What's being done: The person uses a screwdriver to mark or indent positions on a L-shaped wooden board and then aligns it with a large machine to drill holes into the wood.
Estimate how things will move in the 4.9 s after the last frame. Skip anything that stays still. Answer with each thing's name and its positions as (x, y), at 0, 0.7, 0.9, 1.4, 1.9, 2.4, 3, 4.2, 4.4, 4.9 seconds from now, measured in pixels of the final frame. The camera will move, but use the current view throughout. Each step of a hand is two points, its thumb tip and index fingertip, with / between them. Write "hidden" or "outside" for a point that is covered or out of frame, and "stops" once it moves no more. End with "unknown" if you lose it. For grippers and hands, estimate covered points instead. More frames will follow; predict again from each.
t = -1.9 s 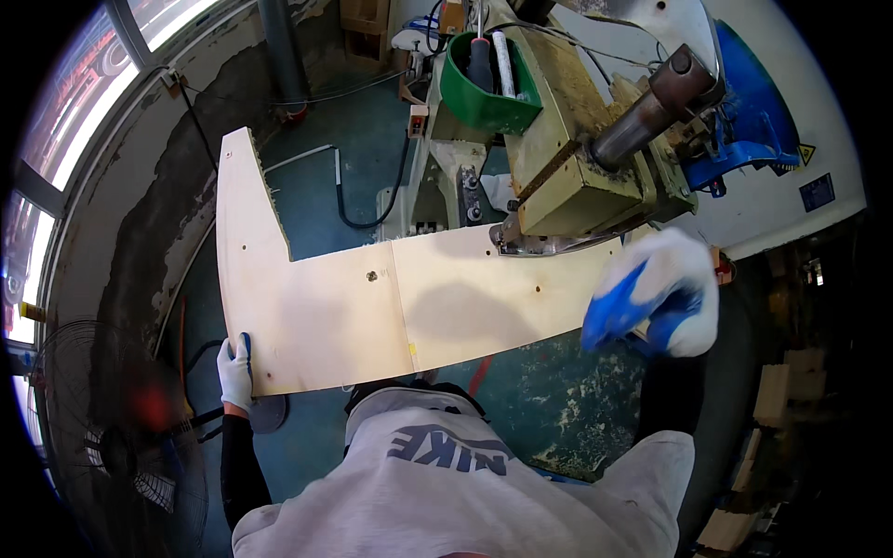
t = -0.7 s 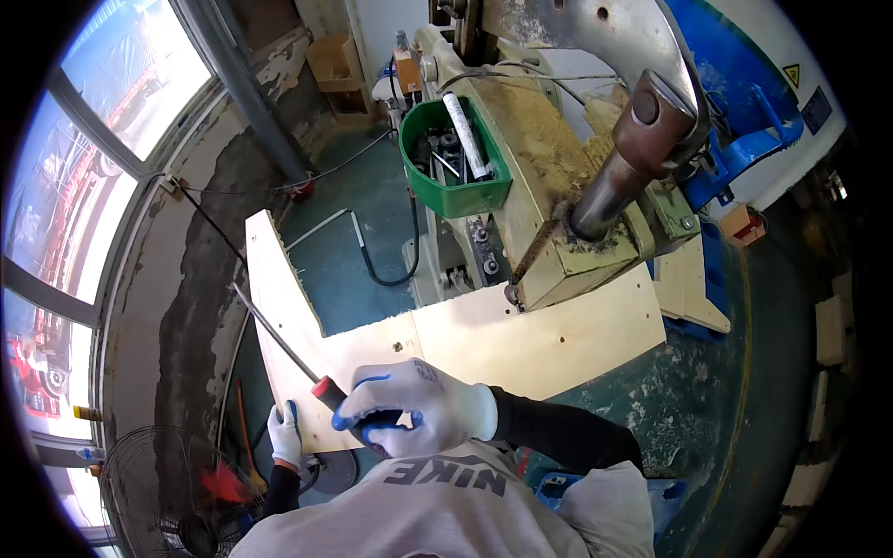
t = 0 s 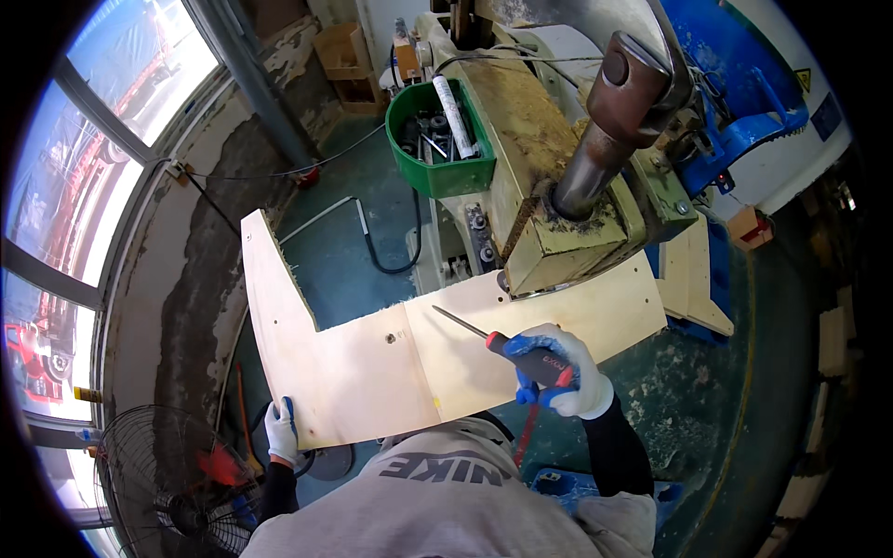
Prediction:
red and black screwdriver: (505, 347) (595, 318) (588, 329) (534, 313) (555, 329) (550, 333) (522, 311) (570, 381) (570, 382) (570, 401)
left hand: (286, 399)/(292, 402) (279, 405)/(289, 413) (283, 402)/(291, 407) (284, 393)/(293, 396) (285, 393)/(294, 396) (281, 392)/(287, 393) (284, 388)/(292, 394) (280, 392)/(291, 397) (280, 391)/(292, 394) (278, 380)/(286, 385)
right hand: (533, 401)/(514, 348) (627, 329)/(614, 299) (612, 345)/(608, 311) (523, 328)/(537, 299) (551, 339)/(570, 311) (542, 346)/(566, 318) (501, 317)/(520, 293) (598, 339)/(597, 330) (597, 341)/(597, 336) (595, 356)/(593, 353)

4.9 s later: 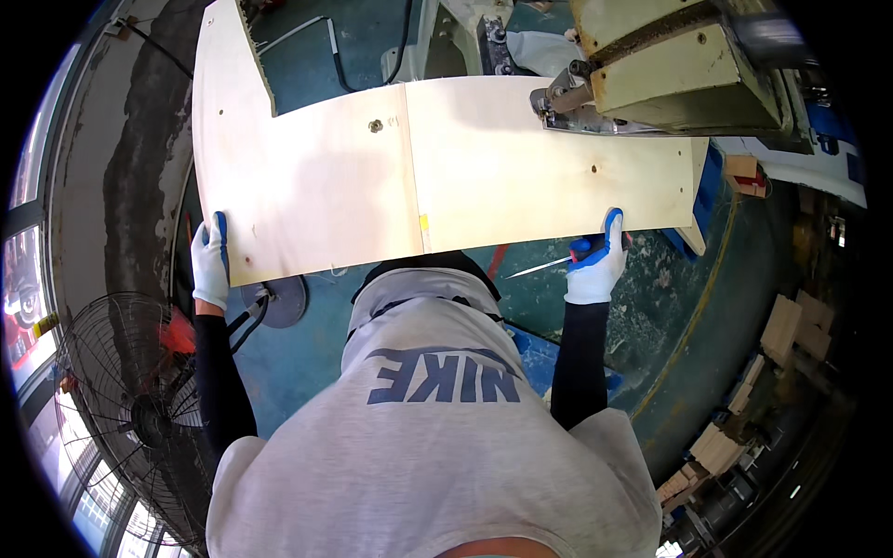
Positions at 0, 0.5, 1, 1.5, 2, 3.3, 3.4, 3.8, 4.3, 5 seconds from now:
L-shaped plywood board: (414, 167) (421, 169) (422, 167) (411, 174) (402, 181) (402, 186) (402, 187) (394, 190) (404, 188) (420, 162)

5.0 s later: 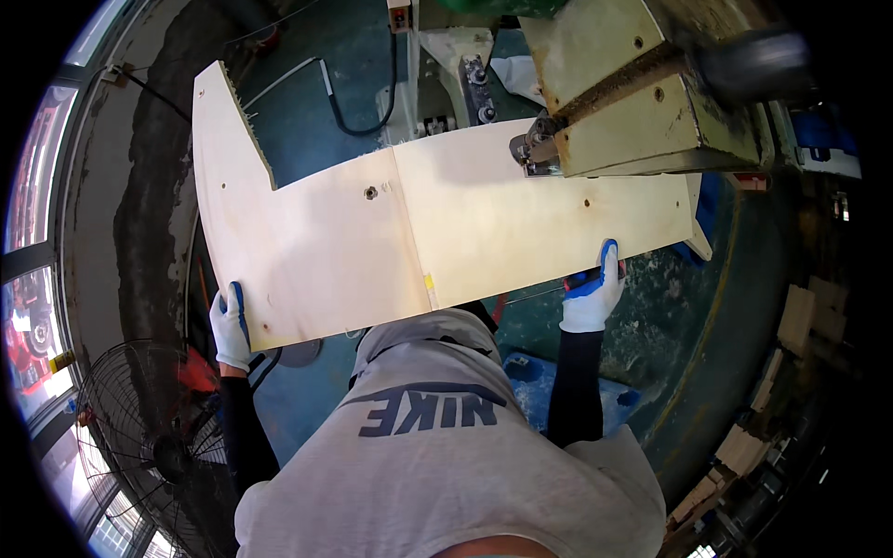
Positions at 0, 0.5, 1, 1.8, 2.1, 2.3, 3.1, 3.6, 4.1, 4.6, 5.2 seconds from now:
L-shaped plywood board: (410, 223) (403, 232) (399, 215) (407, 210) (396, 214) (399, 215) (315, 227) (314, 213) (309, 211) (309, 214) (304, 235)
red and black screwdriver: (569, 285) (558, 303) (546, 312) (548, 306) (572, 304) (615, 293) (514, 316) (509, 322) (504, 324) (509, 317) (548, 340)
left hand: (233, 286)/(243, 289) (220, 272)/(230, 282) (210, 231)/(218, 243) (212, 228)/(221, 236) (213, 238)/(223, 250) (216, 238)/(222, 255) (150, 255)/(160, 268) (147, 229)/(154, 248) (141, 224)/(147, 243) (144, 234)/(150, 255) (145, 267)/(156, 282)
right hand: (614, 245)/(609, 241) (604, 267)/(594, 264) (585, 269)/(580, 269) (592, 265)/(583, 268) (625, 261)/(612, 260) (664, 258)/(654, 248) (563, 268)/(561, 261) (552, 274)/(552, 267) (552, 276)/(554, 268) (557, 271)/(555, 264) (543, 311)/(540, 308)

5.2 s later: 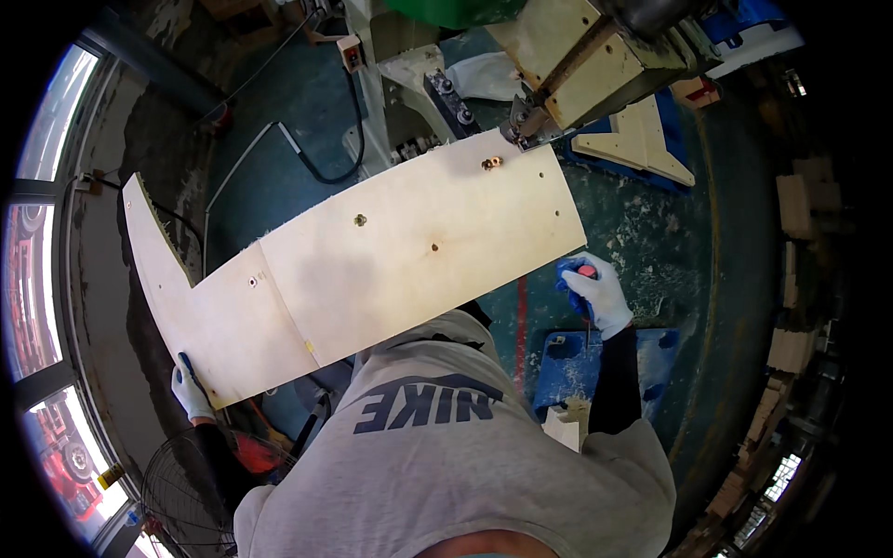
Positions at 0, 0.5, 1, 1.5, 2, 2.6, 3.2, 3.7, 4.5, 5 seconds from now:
L-shaped plywood board: (326, 282) (336, 283) (339, 284) (341, 275) (346, 278) stops
red and black screwdriver: (586, 290) (560, 246) (553, 246) (527, 241) (499, 237) (485, 231) (434, 173) (413, 64) (424, 185) (412, 220)
left hand: (179, 355)/(193, 367) (196, 360)/(209, 374) (201, 362)/(214, 379) (202, 360)/(216, 378) (206, 365)/(221, 379) (205, 364)/(220, 382) (208, 368)/(223, 386) (216, 375)/(230, 393) (211, 374)/(226, 391) (210, 370)/(226, 390)
right hand: (573, 266)/(569, 266) (638, 244)/(605, 233) (558, 268)/(578, 256) (535, 261)/(535, 241) (506, 253)/(495, 243) (482, 243)/(468, 238) (462, 154)/(430, 152) (391, 41)/(388, 46) (411, 173)/(388, 186) (398, 238)/(402, 231)

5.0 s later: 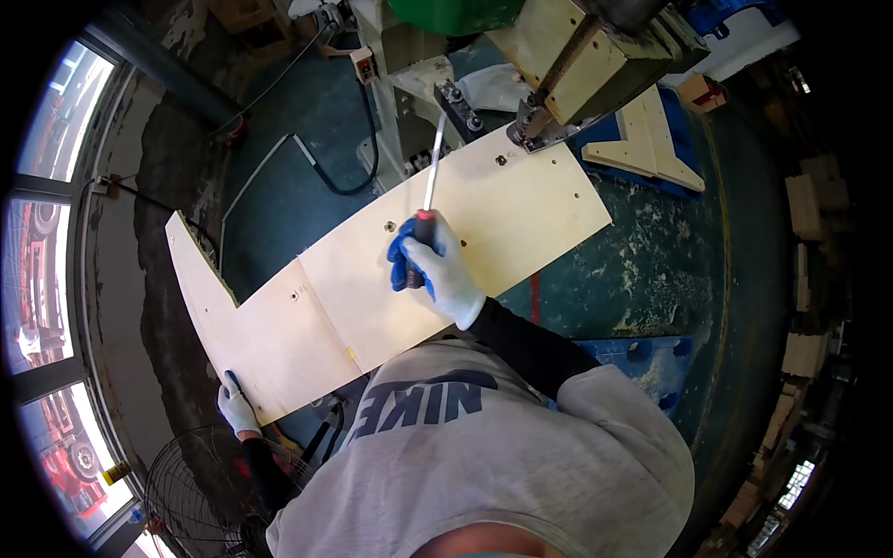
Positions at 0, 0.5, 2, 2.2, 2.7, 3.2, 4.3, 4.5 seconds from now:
L-shaped plywood board: (361, 289) (352, 286) (328, 286) (325, 279) (321, 275) (321, 271) (331, 282) (318, 288)
red and black screwdriver: (424, 220) (599, 242) (578, 228) (575, 228) (573, 225) (570, 228) (579, 231) (558, 237)
left hand: (224, 373)/(239, 393) (207, 371)/(221, 391) (192, 372)/(206, 390) (186, 365)/(201, 382) (183, 357)/(198, 375) (181, 356)/(195, 373) (192, 387)/(204, 408) (173, 389)/(188, 402)
right hand: (411, 238)/(415, 232) (582, 226)/(583, 218) (554, 215)/(558, 205) (552, 214)/(555, 205) (547, 212)/(552, 203) (544, 217)/(547, 213) (547, 212)/(551, 211) (534, 223)/(539, 217)

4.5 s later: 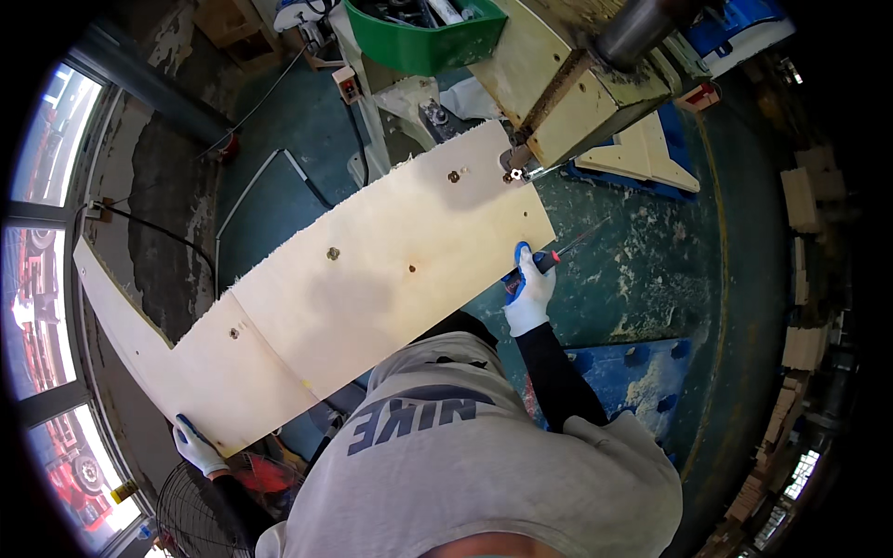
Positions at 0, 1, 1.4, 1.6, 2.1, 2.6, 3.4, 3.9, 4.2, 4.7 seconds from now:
L-shaped plywood board: (310, 321) (293, 384) (228, 161) (239, 175) (339, 290) (324, 277) (332, 276) (330, 282) (319, 289) (267, 308)
red and black screwdriver: (548, 261) (575, 246) (527, 260) (535, 266) (565, 258) (556, 294) (495, 253) (517, 268) (568, 249) (518, 254)
left hand: (176, 415)/(192, 427) (203, 484)/(208, 486) unknown
right hand: (524, 248)/(529, 241) (555, 223)/(537, 212) (518, 233)/(512, 237) (522, 240)/(520, 242) (538, 233)/(550, 234) (545, 284)/(535, 281) (492, 248)/(481, 258) (498, 259)/(498, 263) (547, 229)/(552, 230) (491, 241)/(499, 237)

